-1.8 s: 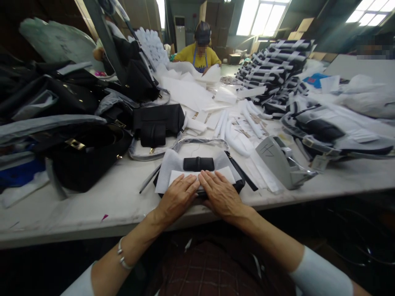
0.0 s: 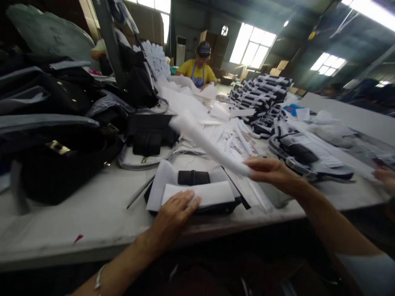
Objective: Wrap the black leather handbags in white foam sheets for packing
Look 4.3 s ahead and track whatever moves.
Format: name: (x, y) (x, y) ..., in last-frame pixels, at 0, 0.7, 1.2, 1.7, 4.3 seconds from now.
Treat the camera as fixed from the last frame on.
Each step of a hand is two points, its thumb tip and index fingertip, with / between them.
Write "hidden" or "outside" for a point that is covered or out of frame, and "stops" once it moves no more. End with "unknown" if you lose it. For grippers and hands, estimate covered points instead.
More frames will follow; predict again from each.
black handbag with white foam padding: (194, 189) (199, 194) (194, 193) (195, 191) (187, 182)
white foam roll: (211, 148) (200, 215) hidden hidden (192, 204)
left hand: (185, 210)/(200, 201) (184, 207)/(202, 200) (191, 211)/(201, 202) (198, 210)/(202, 198) (183, 201)/(196, 191)
right hand: (245, 175)/(237, 166) (226, 220)/(216, 217) (214, 215)/(205, 203) (212, 211)/(204, 198) (242, 162)/(244, 163)

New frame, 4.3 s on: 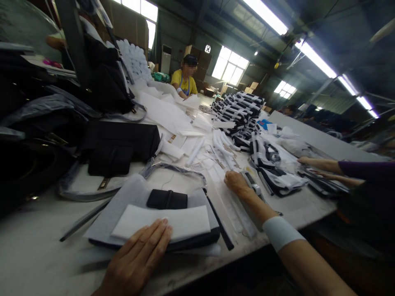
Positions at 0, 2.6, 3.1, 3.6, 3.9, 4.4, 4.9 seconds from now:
black handbag with white foam padding: (162, 217) hidden (140, 192) (161, 214) (170, 217) (178, 218) (177, 219)
white foam roll: (167, 251) hidden (142, 204) (169, 244) (177, 254) (129, 260) (126, 260)
thin translucent foam strip: (238, 206) (225, 283) (210, 266) (201, 264) (201, 264) (202, 294) outside
right hand: (226, 178)/(228, 179) (200, 207)/(197, 204) (190, 197)/(195, 185) unknown

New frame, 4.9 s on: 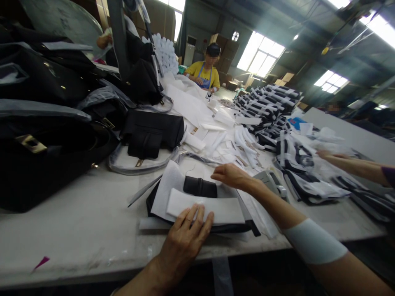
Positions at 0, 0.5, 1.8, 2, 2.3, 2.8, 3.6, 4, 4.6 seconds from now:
thin translucent foam strip: (221, 270) (221, 275) (223, 276) (225, 282) (226, 278) (211, 184) (231, 195) (231, 204) (231, 218)
left hand: (205, 232)/(214, 215) (204, 232)/(213, 216) (204, 229)/(213, 214) (204, 228)/(214, 214) (202, 228)/(214, 214) (200, 224)/(211, 210) (205, 225)/(211, 211) (215, 225)/(210, 219) (217, 224)/(220, 215)
right hand: (213, 175)/(217, 178) (209, 182)/(215, 183) (214, 175)/(222, 175) (219, 178)/(224, 177) (218, 183)/(220, 181) (214, 178)/(218, 179) (228, 191)/(215, 185) (227, 201)/(226, 206) (228, 227)/(220, 217)

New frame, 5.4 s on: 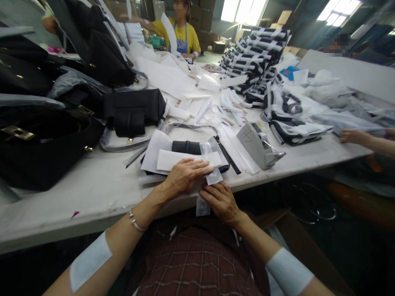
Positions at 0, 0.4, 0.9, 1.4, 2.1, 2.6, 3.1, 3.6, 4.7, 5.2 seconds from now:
white foam roll: (153, 179) (154, 177) (154, 175) (155, 173) (156, 174) stops
thin translucent foam strip: (210, 167) (213, 167) (212, 173) (213, 167) (213, 173) (212, 174) (212, 175) (210, 162) (211, 167) (212, 163)
right hand: (209, 197)/(199, 193) (227, 198)/(215, 195) (205, 143)/(204, 140) (209, 143)/(207, 142) (227, 197)/(219, 194) (216, 184)/(209, 188) (214, 175)/(212, 176) (207, 165)/(206, 165) (212, 201)/(204, 202) (214, 178)/(206, 181)

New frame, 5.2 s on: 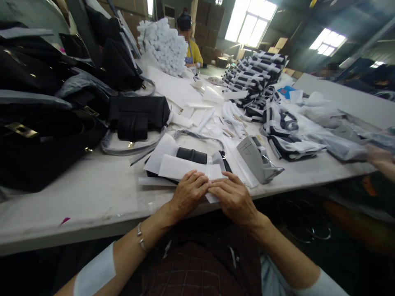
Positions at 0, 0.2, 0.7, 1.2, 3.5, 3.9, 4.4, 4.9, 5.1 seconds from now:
thin translucent foam strip: (214, 174) (212, 171) (212, 173) (213, 174) (214, 172) (214, 177) (213, 172) (213, 170) (209, 158)
left hand: (206, 189)/(212, 185) (211, 192)/(210, 183) (209, 176)/(205, 183) (214, 186)/(212, 179) (210, 189)/(215, 181) (207, 189)/(215, 180) (207, 187)/(214, 180) (207, 188)/(214, 180) (206, 190)/(210, 183)
right hand: (216, 191)/(207, 193) (210, 179)/(210, 182) (208, 171)/(212, 175) (210, 170)/(214, 172) (272, 185)/(282, 191) (214, 172)/(214, 172) (210, 165)/(206, 157) (207, 152)/(208, 143) (202, 170)/(196, 161)

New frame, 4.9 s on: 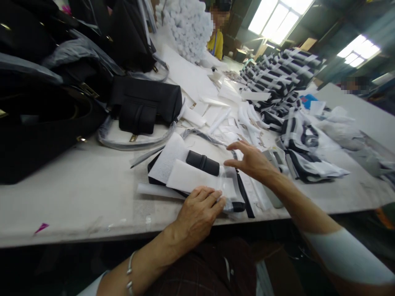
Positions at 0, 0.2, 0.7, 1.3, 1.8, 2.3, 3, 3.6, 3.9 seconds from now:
black handbag with white foam padding: (197, 175) (197, 175) (201, 177) (204, 181) (206, 183) (208, 183) (215, 180) (201, 151) (200, 159)
white foam roll: (163, 192) (164, 191) (195, 202) hidden hidden hidden hidden (201, 156) (203, 163)
thin translucent foam strip: (228, 187) (227, 173) (234, 179) (236, 184) (238, 187) (241, 189) (250, 186) (228, 141) (226, 150)
left hand: (219, 209)/(228, 200) (218, 212)/(223, 203) (182, 190)/(187, 178) (180, 216)/(188, 192) (176, 198)/(184, 192) (178, 200)/(187, 191) (192, 195)/(202, 187) (168, 174)/(167, 155) (167, 180)/(165, 165)
right hand: (223, 164)/(226, 153) (219, 189)/(211, 177) (212, 197)/(208, 182) (191, 205)/(187, 189) (193, 201)/(185, 188) (187, 205)/(186, 185) (199, 187)/(195, 181) (252, 194)/(252, 193) (249, 193)/(247, 196)

